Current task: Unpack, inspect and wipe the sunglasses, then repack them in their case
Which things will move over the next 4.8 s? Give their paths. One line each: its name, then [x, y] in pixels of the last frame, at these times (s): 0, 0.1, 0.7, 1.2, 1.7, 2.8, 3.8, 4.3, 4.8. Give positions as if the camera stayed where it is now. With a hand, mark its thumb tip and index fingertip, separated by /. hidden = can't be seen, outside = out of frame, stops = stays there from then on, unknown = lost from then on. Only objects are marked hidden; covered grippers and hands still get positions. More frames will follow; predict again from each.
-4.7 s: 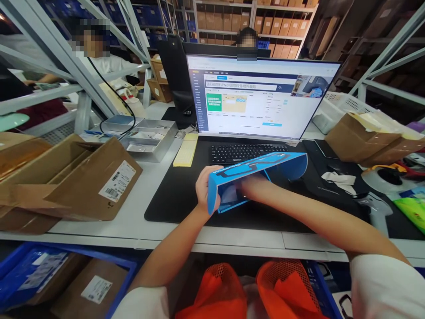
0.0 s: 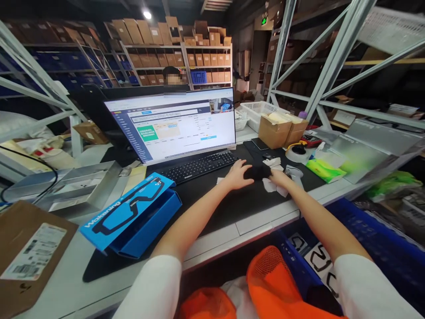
white tissue: [272, 184] [272, 185] [269, 183] [255, 205] [236, 206] [240, 218] [245, 214] [235, 224] [240, 219]
black zip case with carabiner: [257, 172] [258, 168] [244, 164] [228, 199] [218, 201] [223, 197] [216, 198] [206, 209] [207, 210]
left hand: [251, 181]/[250, 167] [253, 175]/[250, 160] [237, 182]/[236, 157] [221, 217]/[222, 188] [228, 214]/[228, 198] [220, 193]/[221, 198] [193, 187]/[198, 191] [204, 195]/[202, 204] [212, 225]/[214, 201]
right hand: [267, 176]/[264, 175] [268, 176]/[265, 175] [256, 172]/[258, 175] [240, 197]/[246, 199] [219, 197]/[224, 201] [224, 205]/[225, 192] [231, 202]/[239, 207] [222, 208]/[226, 213] [233, 207]/[230, 203]

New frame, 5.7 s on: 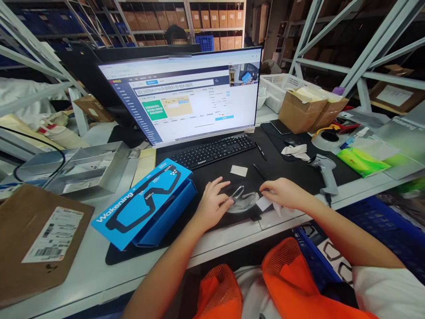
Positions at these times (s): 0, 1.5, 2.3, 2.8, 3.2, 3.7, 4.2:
white tissue: [268, 204] [276, 195] [299, 156] [285, 163] [288, 169] [262, 209] [264, 214]
black zip case with carabiner: [239, 206] [241, 207] [240, 204] [239, 203] [240, 204] [238, 209] [234, 213]
yellow lens in white sleeve: [244, 203] [248, 201] [277, 137] [270, 149] [273, 148] stops
left hand: [231, 201]/[229, 205] [229, 198]/[232, 200] [229, 198]/[232, 199] [229, 198]/[232, 200] [229, 198]/[232, 199] [229, 198]/[232, 199] [207, 190]/[219, 190]
right hand: [262, 192]/[258, 192] [261, 188]/[262, 191] [299, 136]/[301, 141] [281, 149]/[285, 154] [287, 154]/[288, 157] [256, 198]/[246, 195] [256, 203]/[253, 204]

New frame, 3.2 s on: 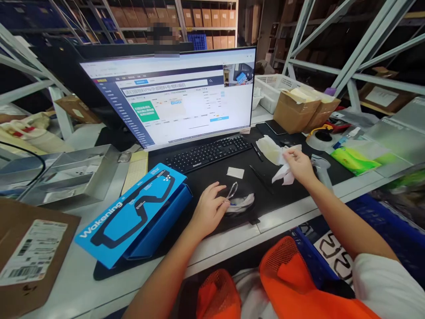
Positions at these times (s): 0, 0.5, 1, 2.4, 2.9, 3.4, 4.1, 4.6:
white tissue: [284, 170] [260, 213] [263, 218] hidden [274, 207] [275, 182] [276, 156] [275, 156]
black zip case with carabiner: [238, 208] [236, 213] [232, 219] [236, 205] [237, 207] [241, 205] [241, 197] [239, 198]
grey pouch with blue drawstring: [240, 204] [238, 208] [233, 213] [231, 202] [243, 200] [257, 171] [271, 140] [274, 138]
left hand: [226, 202]/[229, 204] [227, 203]/[230, 204] [203, 196]/[216, 195] [232, 211]/[226, 193] [230, 216]/[224, 195] [231, 212]/[235, 207] [247, 197]/[245, 189] [234, 172]/[228, 173]
right hand: [284, 155]/[284, 158] [253, 202]/[243, 199] [254, 207]/[251, 208] [243, 204]/[248, 203] [255, 197]/[257, 198] unknown

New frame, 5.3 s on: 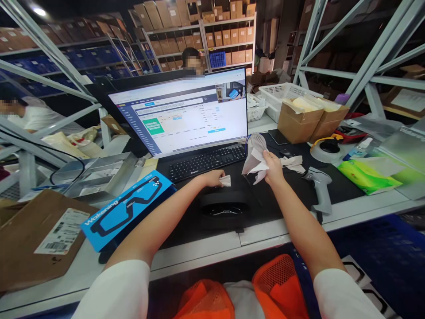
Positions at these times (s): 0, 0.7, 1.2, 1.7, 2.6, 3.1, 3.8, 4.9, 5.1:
white tissue: [260, 169] [257, 172] [255, 172] [254, 173] [252, 173] [250, 176] [252, 173] [243, 187] [231, 203]
black zip case with carabiner: [224, 206] [224, 206] [224, 206] [224, 206] [227, 212] [228, 210] [213, 178] [208, 186] [208, 186]
grey pouch with blue drawstring: [254, 153] [252, 155] [251, 156] [250, 156] [248, 157] [245, 159] [248, 156] [232, 169] [217, 184]
small white square packet: [226, 181] [216, 165] [210, 165] [211, 167] [227, 205] [219, 214] hidden hidden hidden
left hand: [222, 186]/[224, 179] [220, 170]/[217, 153] [217, 171]/[216, 163] [218, 175]/[217, 165] [215, 211]/[225, 201] [217, 229]/[211, 221] [202, 188]/[200, 172] [157, 224]/[154, 211] [190, 206]/[185, 188]
right hand: [264, 150]/[263, 155] [260, 152]/[259, 156] [259, 153]/[258, 158] [258, 153]/[257, 158] [255, 155]/[256, 161] [252, 157]/[254, 162] [256, 155]/[256, 160] [239, 170]/[243, 173] [227, 187]/[230, 190]

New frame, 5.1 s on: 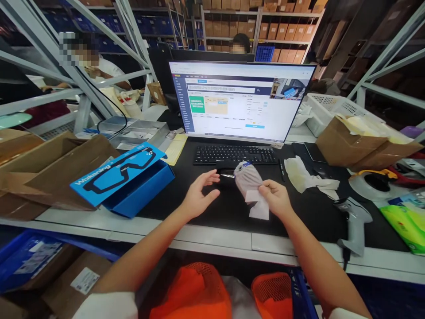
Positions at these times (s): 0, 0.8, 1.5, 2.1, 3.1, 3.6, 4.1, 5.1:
white tissue: [258, 204] [273, 185] [221, 157] [217, 175] [219, 174] [228, 172] [240, 170] [240, 170]
grey pouch with blue drawstring: [248, 180] [225, 195] [227, 205] [227, 210] [228, 208] [227, 207] [219, 195] [225, 201]
left hand: [218, 193]/[217, 173] [217, 180]/[224, 181] [224, 192]/[228, 189] [226, 201]/[232, 193] [228, 199]/[233, 192] [228, 199]/[232, 191] [226, 203]/[226, 186] [219, 197]/[217, 198]
right hand: [258, 187]/[259, 190] [278, 174]/[279, 178] [229, 165]/[222, 163] [227, 169]/[225, 170] [226, 178]/[223, 176] [228, 174]/[229, 171] [227, 203]/[217, 196] [242, 203]/[237, 205]

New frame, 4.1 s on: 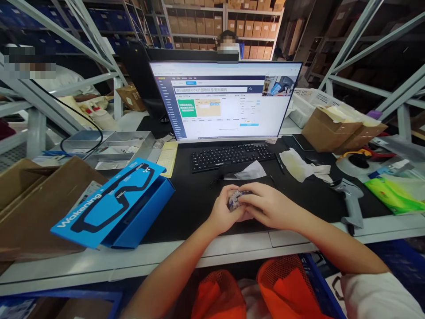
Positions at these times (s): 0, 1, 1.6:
grey pouch with blue drawstring: [236, 201] [244, 206] [254, 214]
left hand: [244, 208]/[240, 190] [237, 203]/[234, 204] [250, 213]/[255, 207]
right hand: [249, 208]/[237, 204] [262, 205]/[257, 207] [254, 205]/[261, 213]

